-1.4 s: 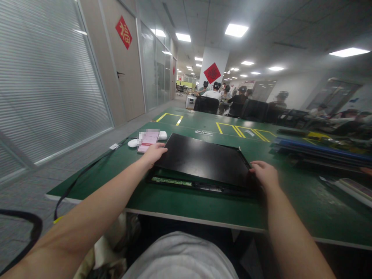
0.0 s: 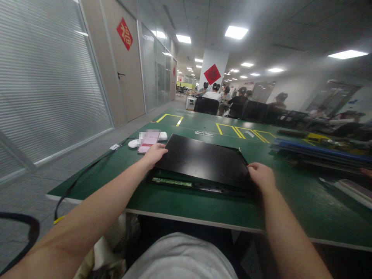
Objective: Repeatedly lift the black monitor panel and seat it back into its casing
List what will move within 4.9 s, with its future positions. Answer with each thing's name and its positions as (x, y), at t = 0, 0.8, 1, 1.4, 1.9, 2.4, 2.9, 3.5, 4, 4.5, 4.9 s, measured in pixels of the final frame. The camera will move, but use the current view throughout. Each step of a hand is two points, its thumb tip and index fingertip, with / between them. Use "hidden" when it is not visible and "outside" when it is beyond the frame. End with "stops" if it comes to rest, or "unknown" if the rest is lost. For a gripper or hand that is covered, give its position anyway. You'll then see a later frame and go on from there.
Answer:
left hand: (170, 151)/(169, 148) (168, 148)/(169, 145) (170, 149)/(170, 146) (168, 155)/(169, 153) (167, 157)/(168, 157) (166, 157)/(167, 157) (167, 156)/(166, 156) (167, 157)/(167, 156) (169, 160)/(169, 152) (173, 163)/(173, 155) (168, 159)/(172, 156)
right hand: (250, 168)/(247, 168) (252, 169)/(248, 169) (252, 169)/(248, 169) (252, 169)/(248, 169) (253, 169)/(249, 168) (253, 168)/(249, 168) (253, 169)/(249, 169) (253, 169)/(248, 169) (253, 169)/(249, 168) (242, 171)/(238, 164) (242, 171)/(237, 167)

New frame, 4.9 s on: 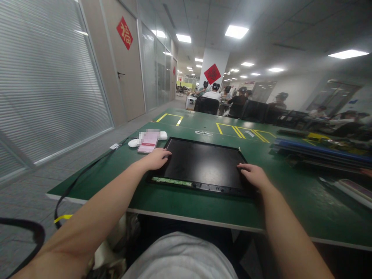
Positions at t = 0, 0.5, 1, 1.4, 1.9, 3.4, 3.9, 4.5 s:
left hand: (168, 158)/(172, 155) (168, 158)/(172, 156) (168, 159)/(172, 155) (171, 168)/(175, 155) (164, 177)/(177, 159) (171, 157)/(173, 155) (164, 157)/(173, 154) (161, 158)/(172, 158)
right hand: (242, 171)/(237, 167) (243, 170)/(237, 168) (248, 168)/(244, 165) (247, 171)/(243, 165) (252, 174)/(245, 167) stops

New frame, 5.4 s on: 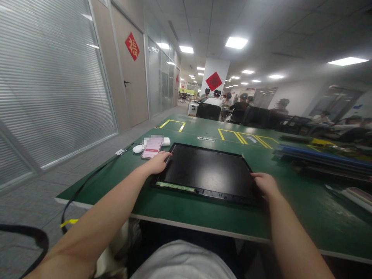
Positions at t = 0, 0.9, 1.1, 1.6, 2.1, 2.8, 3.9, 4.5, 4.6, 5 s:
left hand: (163, 163)/(172, 156) (163, 162)/(172, 157) (163, 163)/(172, 157) (163, 163)/(172, 158) (163, 163)/(172, 159) (166, 160)/(173, 151) (170, 155)/(169, 148) (172, 155)/(172, 151) (171, 158)/(173, 154) (168, 159)/(169, 160)

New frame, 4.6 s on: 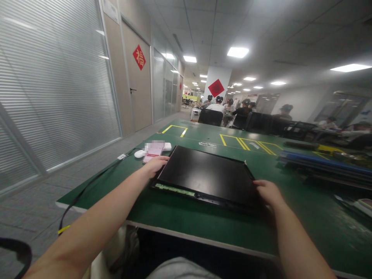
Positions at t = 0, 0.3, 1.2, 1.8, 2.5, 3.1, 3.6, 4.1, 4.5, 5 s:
black monitor panel: (208, 174) (206, 175) (208, 169) (208, 169) (210, 162) (231, 162) (266, 164) (271, 170) (268, 170) (264, 169)
left hand: (172, 164)/(174, 160) (169, 165)/(170, 165) (178, 162)/(174, 157) (177, 161)/(173, 156) (172, 155)/(170, 151) (171, 157)/(173, 156) (163, 169)/(174, 163) (161, 170)/(174, 165) stops
right hand: (259, 190)/(252, 184) (257, 190)/(250, 183) (257, 179)/(254, 178) (257, 177)/(255, 172) unknown

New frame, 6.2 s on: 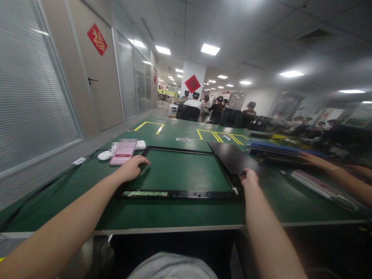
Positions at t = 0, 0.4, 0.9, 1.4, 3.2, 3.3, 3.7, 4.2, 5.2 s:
black monitor panel: (234, 158) (234, 157) (234, 157) (237, 156) (186, 157) (185, 157) (179, 155) (182, 159) (181, 163)
left hand: (138, 171)/(149, 166) (138, 171)/(149, 166) (138, 170)/(150, 166) (138, 171)/(151, 167) (144, 157)/(146, 149) (143, 156)/(145, 148) (139, 158)/(143, 148) (144, 159)/(141, 152) (145, 160)/(141, 155)
right hand: (242, 170)/(247, 169) (242, 170)/(247, 169) (242, 167)/(247, 167) (242, 162)/(247, 163) (228, 166)/(225, 163) (228, 166)/(224, 161) (232, 164)/(230, 157) (230, 164)/(230, 160) (231, 162)/(228, 161)

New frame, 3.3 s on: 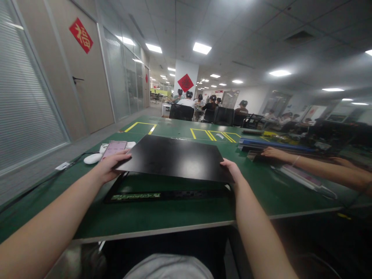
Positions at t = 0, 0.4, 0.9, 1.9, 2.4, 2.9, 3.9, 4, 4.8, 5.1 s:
black monitor panel: (178, 157) (171, 155) (174, 160) (173, 163) (175, 165) stops
left hand: (133, 158)/(136, 150) (129, 160)/(133, 150) (134, 161)/(132, 154) (136, 162)/(132, 157) unknown

